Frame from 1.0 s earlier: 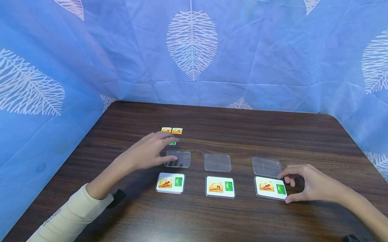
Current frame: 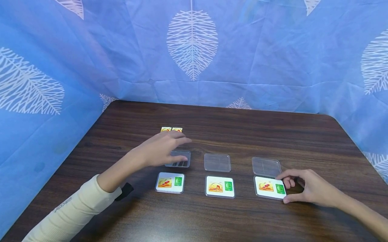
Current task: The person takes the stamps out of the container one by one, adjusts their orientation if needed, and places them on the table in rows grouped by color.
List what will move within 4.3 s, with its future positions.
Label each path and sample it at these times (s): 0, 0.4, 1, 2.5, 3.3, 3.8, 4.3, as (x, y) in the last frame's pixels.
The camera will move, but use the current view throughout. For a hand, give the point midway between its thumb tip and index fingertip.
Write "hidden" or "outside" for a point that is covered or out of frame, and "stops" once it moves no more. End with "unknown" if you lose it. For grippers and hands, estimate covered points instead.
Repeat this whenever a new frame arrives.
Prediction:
left hand: (193, 150) (195, 151) (202, 149) (250, 172) (271, 182) (273, 185) (271, 186)

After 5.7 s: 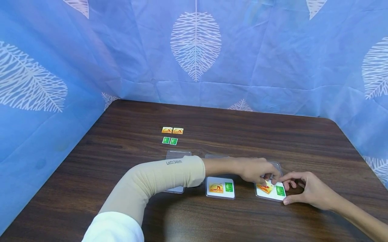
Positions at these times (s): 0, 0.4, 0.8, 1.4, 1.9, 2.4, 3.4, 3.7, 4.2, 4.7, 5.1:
orange picture stamp: (265, 187) (263, 186) (260, 183) (252, 177) (241, 169) (229, 158) (207, 143) (201, 140) (194, 135) (191, 131) (191, 131)
left hand: (274, 185) (269, 182) (266, 179) (256, 178) (243, 170) (232, 159) (211, 143) (204, 140) (196, 134) (193, 128) (194, 130)

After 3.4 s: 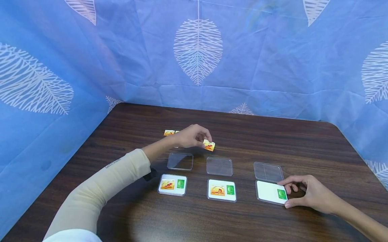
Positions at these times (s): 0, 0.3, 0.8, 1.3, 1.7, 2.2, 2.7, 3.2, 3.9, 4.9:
orange picture stamp: (209, 145) (203, 142) (196, 137) (193, 133) (193, 133) (192, 131) (190, 129) (189, 129) (182, 129) (157, 132)
left hand: (212, 146) (206, 142) (198, 137) (195, 131) (195, 133) (195, 131) (192, 129) (191, 129) (184, 128) (160, 129)

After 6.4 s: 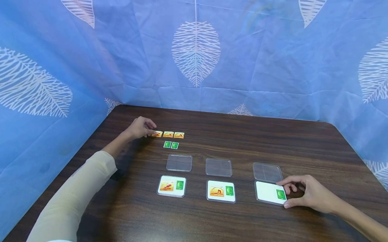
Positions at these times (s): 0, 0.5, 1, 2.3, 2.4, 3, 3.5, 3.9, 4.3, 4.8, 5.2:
left hand: (160, 130) (181, 132) (229, 157) (281, 190) (284, 192) (287, 193) (287, 194) (285, 194) (285, 193) (285, 195) (284, 196)

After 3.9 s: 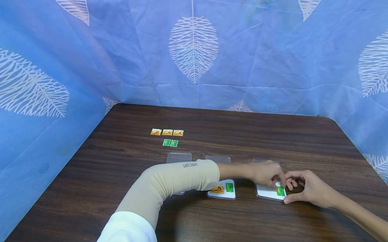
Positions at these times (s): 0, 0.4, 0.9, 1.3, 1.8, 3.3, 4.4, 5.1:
small green stamp: (281, 192) (280, 191) (281, 192) (280, 193) (279, 193) (249, 163) (222, 153) (202, 139)
left hand: (285, 190) (285, 189) (284, 191) (283, 192) (282, 191) (257, 160) (225, 152) (204, 139)

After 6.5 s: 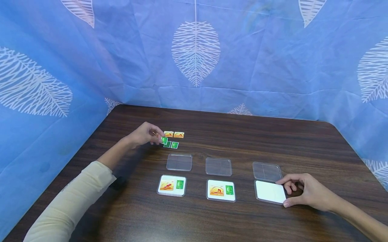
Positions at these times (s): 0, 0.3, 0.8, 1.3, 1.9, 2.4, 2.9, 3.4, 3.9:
left hand: (167, 139) (163, 141) (161, 144) (161, 144) (163, 144) (162, 144) (164, 140) (180, 146) (197, 156)
right hand: (285, 193) (285, 193) (285, 193) (285, 193) (285, 193) (285, 193) (286, 193) (271, 189) (239, 189)

